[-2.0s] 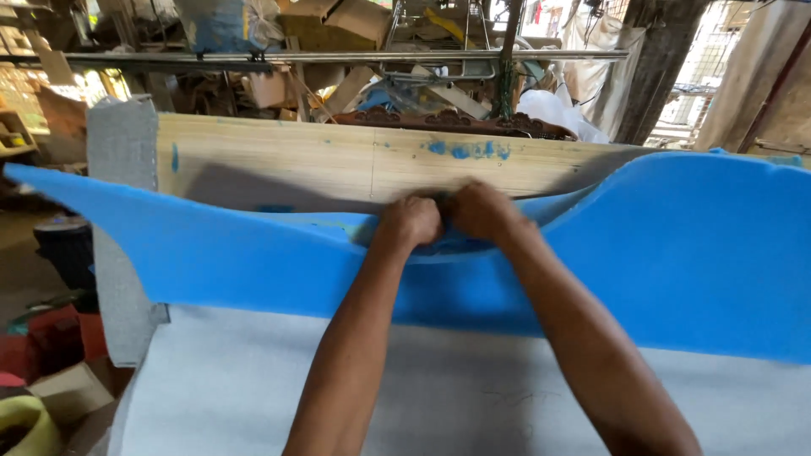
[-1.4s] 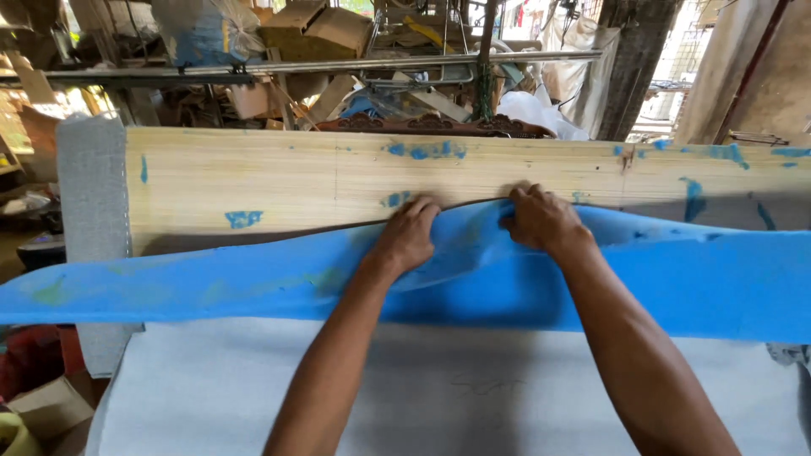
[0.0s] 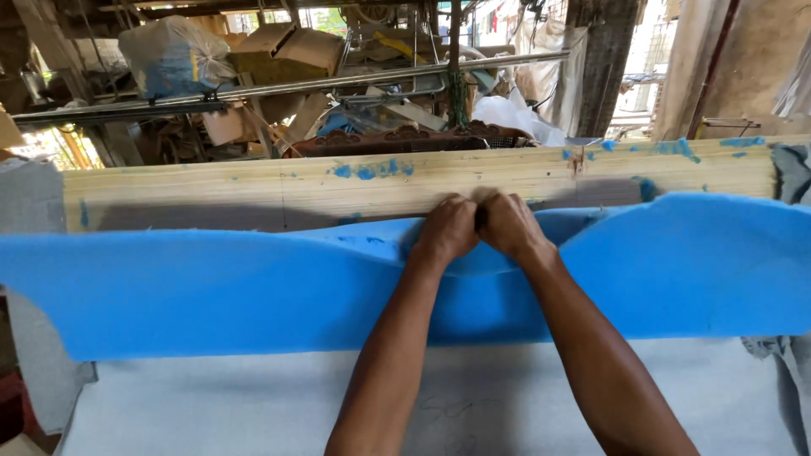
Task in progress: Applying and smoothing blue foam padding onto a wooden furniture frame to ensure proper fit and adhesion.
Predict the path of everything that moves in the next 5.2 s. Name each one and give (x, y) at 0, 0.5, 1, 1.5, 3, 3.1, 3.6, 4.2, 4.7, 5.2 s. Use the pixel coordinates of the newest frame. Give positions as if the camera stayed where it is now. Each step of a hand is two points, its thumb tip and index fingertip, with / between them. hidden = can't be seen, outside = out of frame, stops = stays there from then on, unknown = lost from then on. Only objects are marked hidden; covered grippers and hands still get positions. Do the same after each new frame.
blue foam sheet: (412, 289) (417, 295) (424, 302) (426, 304) (402, 308) (394, 310) (387, 313) (384, 312) (387, 318) (389, 311)
left hand: (472, 232)/(468, 226) (459, 228)/(452, 228) (451, 239)/(445, 224) (463, 247)/(440, 243) (326, 247)/(302, 243) (320, 254)/(296, 254) (339, 270)/(330, 265) (330, 264)/(337, 268) (331, 268)/(338, 271) (347, 265)/(359, 262)
right hand: (478, 231)/(491, 225) (478, 240)/(489, 235) (465, 247)/(454, 232) (458, 249)/(462, 245) (375, 262)/(370, 257) (370, 263)/(363, 258) (360, 256)/(367, 267) (363, 260)/(371, 265) (360, 270)/(366, 268) (366, 270)/(372, 269)

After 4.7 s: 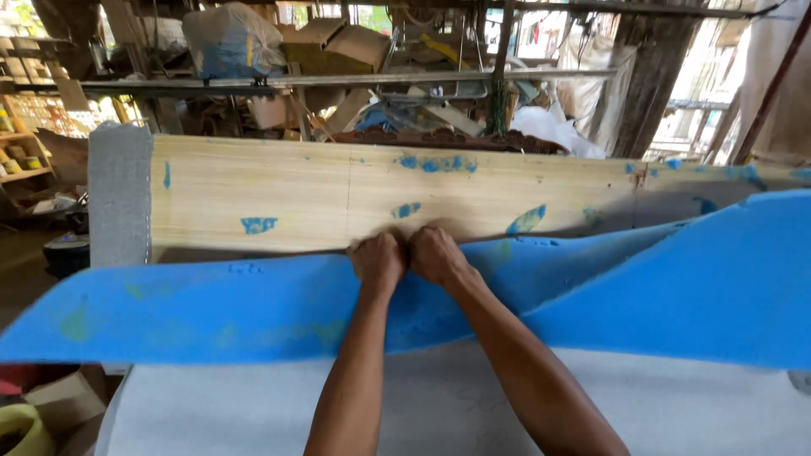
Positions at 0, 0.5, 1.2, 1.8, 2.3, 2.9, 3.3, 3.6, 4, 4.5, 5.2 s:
blue foam sheet: (433, 307) (435, 301) (459, 318) (444, 304) (446, 297) (446, 350) (459, 359) (464, 357) (455, 350) (449, 351) (454, 357)
left hand: (388, 251)/(392, 256) (402, 251)/(411, 250) (437, 269)/(432, 277) (562, 245)/(549, 250) (569, 255)/(557, 258) (567, 327)/(528, 299) (515, 315)/(490, 287) (518, 326)/(511, 302) (608, 301)/(592, 300) (600, 318)/(588, 325) (676, 323)/(644, 316)
right hand: (411, 257)/(415, 257) (417, 258)/(422, 258) (475, 267)/(480, 267) (572, 255)/(578, 254) (566, 271)/(573, 266) (590, 348)/(589, 314) (608, 308)/(604, 288) (606, 324)/(595, 296) (632, 299)/(620, 290) (617, 313)/(618, 319) (685, 304)/(675, 298)

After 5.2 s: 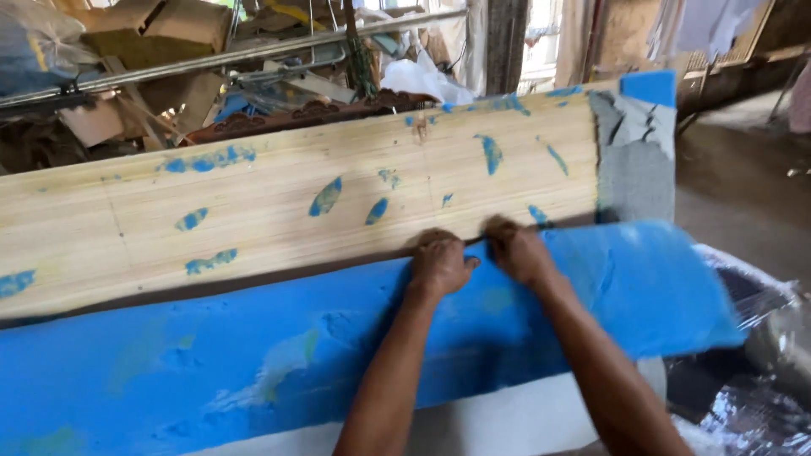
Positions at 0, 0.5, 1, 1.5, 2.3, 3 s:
blue foam sheet: (285, 357) (284, 339) (280, 348) (280, 367) (266, 355) (267, 354)
left hand: (475, 261)/(458, 261) (470, 259)/(462, 267) (481, 272)/(474, 278) (487, 317)/(482, 283) (501, 276)/(495, 272) (502, 285)/(496, 287)
right hand: (492, 238)/(487, 234) (479, 234)/(489, 243) (486, 255)/(487, 239) (495, 292)/(490, 272) (508, 263)/(512, 263) (510, 264)/(518, 275)

